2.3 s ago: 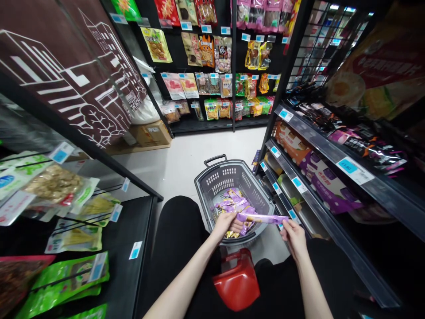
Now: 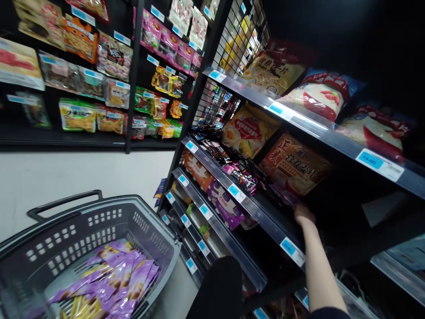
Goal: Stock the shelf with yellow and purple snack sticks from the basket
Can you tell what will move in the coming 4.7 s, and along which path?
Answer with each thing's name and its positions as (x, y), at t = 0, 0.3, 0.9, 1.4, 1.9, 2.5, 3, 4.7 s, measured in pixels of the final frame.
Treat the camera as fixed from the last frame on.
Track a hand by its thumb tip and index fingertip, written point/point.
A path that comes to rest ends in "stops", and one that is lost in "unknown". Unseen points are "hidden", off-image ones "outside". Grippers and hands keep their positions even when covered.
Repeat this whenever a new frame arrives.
purple snack stick: (287, 198) (273, 196) (133, 310) (139, 303) (147, 289) (153, 291) (150, 290) hidden
right hand: (295, 208)/(293, 209) (284, 211)/(281, 209) (149, 308)/(147, 309) (165, 292)/(161, 287) (182, 279)/(174, 277) (181, 269)/(183, 283) (183, 270)/(178, 271) (289, 202)/(289, 198)

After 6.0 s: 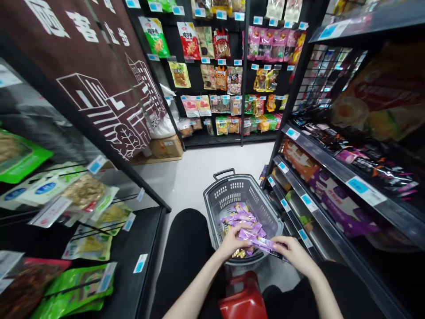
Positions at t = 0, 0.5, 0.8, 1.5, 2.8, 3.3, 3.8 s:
purple snack stick: (260, 242) (267, 240) (267, 242) (258, 258) (267, 232) stops
left hand: (252, 245)/(251, 229) (254, 242)/(252, 236) (254, 239)/(251, 236) (264, 261)/(263, 265) (249, 226)/(247, 228) (249, 229)/(244, 242) (248, 225)/(248, 237)
right hand: (274, 247)/(268, 243) (281, 246)/(280, 238) (281, 242)/(278, 238) (272, 241)/(272, 243) (290, 236)/(284, 237) unknown

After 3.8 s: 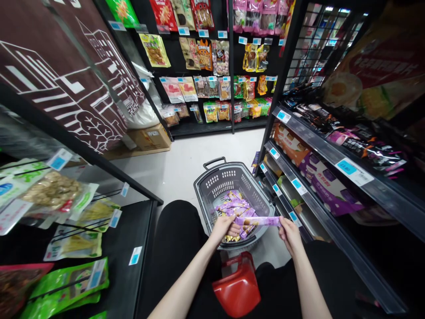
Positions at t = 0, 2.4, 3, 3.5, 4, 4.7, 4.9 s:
purple snack stick: hidden outside (249, 237) (244, 251) (259, 237) (257, 221) (256, 221)
right hand: (280, 217)/(279, 225) outside (257, 239)/(256, 244) (256, 241)/(257, 241) (279, 230)/(277, 230) (274, 221)/(273, 228) (273, 220)/(272, 229)

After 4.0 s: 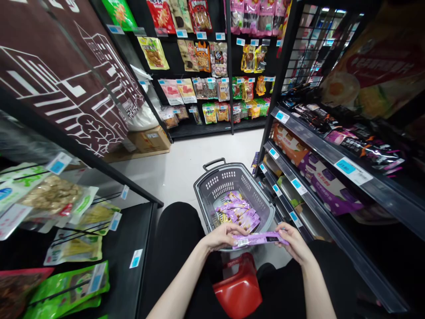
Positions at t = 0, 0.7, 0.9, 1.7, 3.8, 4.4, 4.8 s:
purple snack stick: (259, 238) (257, 222) (256, 222) (257, 224) hidden hidden hidden
purple snack stick: hidden hidden hidden hidden outside (247, 252) (261, 243)
left hand: (239, 247)/(246, 235) (238, 217)/(236, 222) (237, 216)/(236, 221) (238, 228)/(238, 213) (241, 228)/(245, 227) (258, 254)/(260, 250) (255, 255)/(253, 256)
right hand: (279, 231)/(277, 231) (274, 222)/(273, 229) (273, 221)/(273, 230) (276, 224)/(275, 216) outside (255, 235)/(259, 236) (273, 228)/(275, 234)

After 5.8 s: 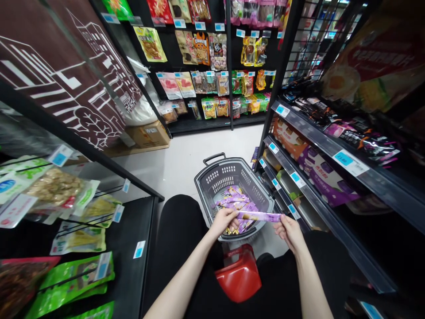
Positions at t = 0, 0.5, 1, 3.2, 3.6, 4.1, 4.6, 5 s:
purple snack stick: hidden hidden hidden outside (251, 217) (257, 222) (254, 219) (248, 238)
left hand: (240, 211)/(239, 219) (239, 209)/(233, 221) (237, 207)/(236, 218) (245, 219)/(245, 216) (239, 223)/(240, 204) (243, 224)/(241, 220) (238, 209)/(236, 212) (253, 237)/(251, 241)
right hand: (280, 215)/(276, 221) (279, 213)/(279, 224) (279, 214)/(276, 221) outside (257, 226)/(256, 223) (271, 221)/(270, 217) (265, 222)/(265, 217) (256, 230)/(258, 212)

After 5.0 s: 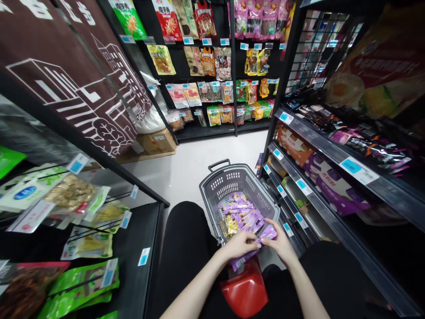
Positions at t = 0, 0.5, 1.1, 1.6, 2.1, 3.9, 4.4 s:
purple snack stick: (254, 247) (259, 246) (265, 239) (259, 220) (268, 226) hidden hidden
left hand: (259, 247)/(257, 251) (259, 257)/(259, 255) (252, 251)/(261, 231) (238, 211)/(240, 211) (248, 223)/(244, 227) (235, 240)/(234, 237) unknown
right hand: (262, 239)/(264, 220) (277, 223)/(272, 224) (282, 221)/(280, 218) (278, 229)/(277, 218) (282, 223)/(280, 227) (288, 200)/(288, 200) outside

